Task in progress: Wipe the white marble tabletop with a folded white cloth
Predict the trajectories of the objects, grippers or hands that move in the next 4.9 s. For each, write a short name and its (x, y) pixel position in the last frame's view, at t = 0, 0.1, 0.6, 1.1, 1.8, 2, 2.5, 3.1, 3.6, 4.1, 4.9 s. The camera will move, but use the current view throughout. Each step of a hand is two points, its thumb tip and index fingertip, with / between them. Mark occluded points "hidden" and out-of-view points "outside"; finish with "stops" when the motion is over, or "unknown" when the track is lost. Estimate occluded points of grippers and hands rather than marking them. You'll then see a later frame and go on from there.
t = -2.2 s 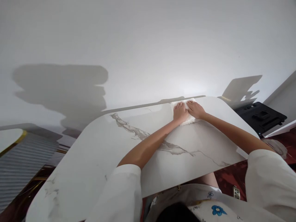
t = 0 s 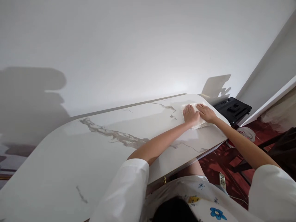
folded white cloth: (196, 115) (192, 112) (180, 101) (186, 109) (214, 125) (210, 114) (187, 100) (129, 113) (68, 133) (16, 199) (63, 170)
left hand: (196, 111)/(191, 105) (191, 107)/(187, 102) (180, 98)/(176, 94) (186, 107)/(183, 101) (217, 122)/(212, 114) (213, 112)/(211, 106) (189, 98)/(189, 94) (124, 109)/(128, 106) (60, 129)/(67, 122) outside/(16, 171) (56, 165)/(60, 150)
right hand: (198, 111)/(195, 106) (194, 108)/(191, 103) (182, 98)/(180, 95) (189, 106)/(186, 101) (218, 121)/(211, 114) (214, 111)/(209, 106) (191, 97)/(187, 94) (129, 111)/(128, 106) (63, 131)/(70, 121) outside/(23, 173) (57, 168)/(62, 151)

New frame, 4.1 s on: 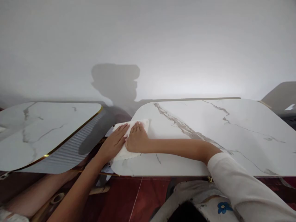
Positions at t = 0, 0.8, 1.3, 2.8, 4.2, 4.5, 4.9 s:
folded white cloth: (129, 139) (146, 132) (144, 115) (161, 155) (176, 106) (175, 115) (162, 140)
left hand: (126, 136)/(131, 123) (143, 127)/(145, 119) (143, 111)/(144, 106) (158, 148)/(159, 134) unknown
right hand: (125, 139)/(132, 125) (145, 130)/(147, 120) (144, 112)/(145, 106) (160, 154)/(162, 137) (176, 104)/(177, 98) (175, 114)/(177, 106) (161, 141)/(164, 127)

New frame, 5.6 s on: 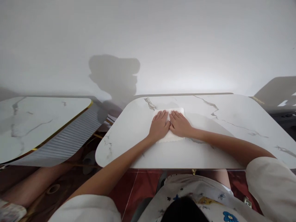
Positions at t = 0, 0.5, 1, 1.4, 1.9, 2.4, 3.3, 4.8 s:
folded white cloth: (169, 125) (166, 104) (179, 100) (180, 112) (173, 140) (193, 134) (189, 99) (204, 143)
left hand: (168, 121)/(168, 112) (165, 100)/(165, 96) (177, 97)/(179, 94) (179, 108)/(181, 102) (173, 135)/(174, 123) (191, 131)/(191, 120) (189, 96)/(190, 94) (203, 142)/(203, 126)
right hand: (170, 124)/(170, 114) (167, 102)/(166, 97) (179, 99)/(180, 94) (181, 111)/(182, 103) (175, 139)/(176, 126) (195, 134)/(192, 122) (190, 98)/(190, 93) (208, 144)/(206, 130)

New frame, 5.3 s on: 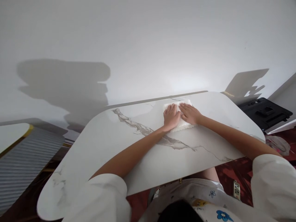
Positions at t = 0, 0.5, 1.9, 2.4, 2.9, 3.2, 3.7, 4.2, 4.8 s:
folded white cloth: (179, 115) (177, 101) (207, 147) (199, 119) (187, 101) (194, 99) (207, 119) (225, 145) (222, 115)
left hand: (178, 111)/(177, 105) (176, 98)/(176, 95) (205, 145)/(202, 130) (197, 115)/(197, 108) (186, 98)/(186, 94) (194, 97)/(194, 93) (207, 117)/(206, 109) (229, 145)/(223, 130) (222, 111)/(222, 106)
right hand: (182, 114)/(179, 107) (178, 100)/(176, 95) (210, 148)/(203, 132) (202, 118)/(197, 109) (188, 100)/(185, 94) (195, 98)/(194, 93) (209, 118)/(205, 110) (230, 146)/(223, 130) (224, 113)/(219, 106)

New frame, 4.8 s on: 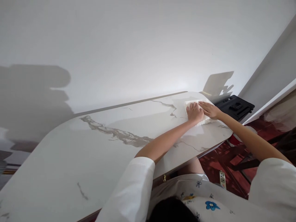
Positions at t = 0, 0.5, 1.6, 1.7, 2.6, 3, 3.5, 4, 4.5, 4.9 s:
folded white cloth: (200, 112) (181, 100) (212, 110) (216, 115) (161, 161) (58, 207) (40, 158) (74, 124) (83, 133) (48, 182)
left hand: (200, 108)/(199, 104) (181, 98)/(182, 95) (214, 108)/(212, 103) (218, 113)/(215, 106) (158, 162)/(161, 144) (46, 204)/(64, 178) (29, 157)/(43, 142) (64, 123)/(73, 115) (77, 130)/(87, 121) (39, 180)/(57, 160)
right hand: (201, 111)/(197, 104) (182, 99)/(180, 94) (215, 109)/(211, 102) (219, 114)/(214, 106) (161, 162)/(161, 143) (46, 218)/(57, 181) (29, 160)/(38, 142) (67, 124)/(72, 114) (79, 133)/(86, 121) (39, 188)/(52, 161)

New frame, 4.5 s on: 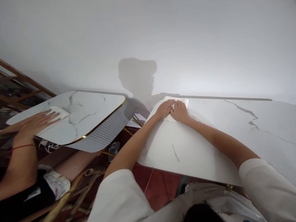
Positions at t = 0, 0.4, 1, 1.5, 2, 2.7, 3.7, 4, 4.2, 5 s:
folded white cloth: (173, 109) (159, 132) (170, 142) (176, 113) (184, 101) (184, 122) (195, 131) (189, 114) (190, 104) (201, 118)
left hand: (171, 106)/(176, 102) (157, 129)/(163, 121) (167, 140)/(170, 130) (174, 109)/(176, 104) (184, 98)/(186, 96) (182, 119)/(186, 112) (194, 128)/(193, 119) (189, 110)/(191, 105) (190, 101)/(192, 98) (201, 116)/(204, 110)
right hand: (172, 109)/(176, 101) (157, 133)/(162, 121) (170, 146)/(170, 131) (175, 111)/(175, 104) (185, 100)/(185, 96) (183, 123)/(186, 112) (196, 132)/(193, 120) (190, 113)/(189, 105) (190, 104)/(190, 97) (201, 119)/(203, 109)

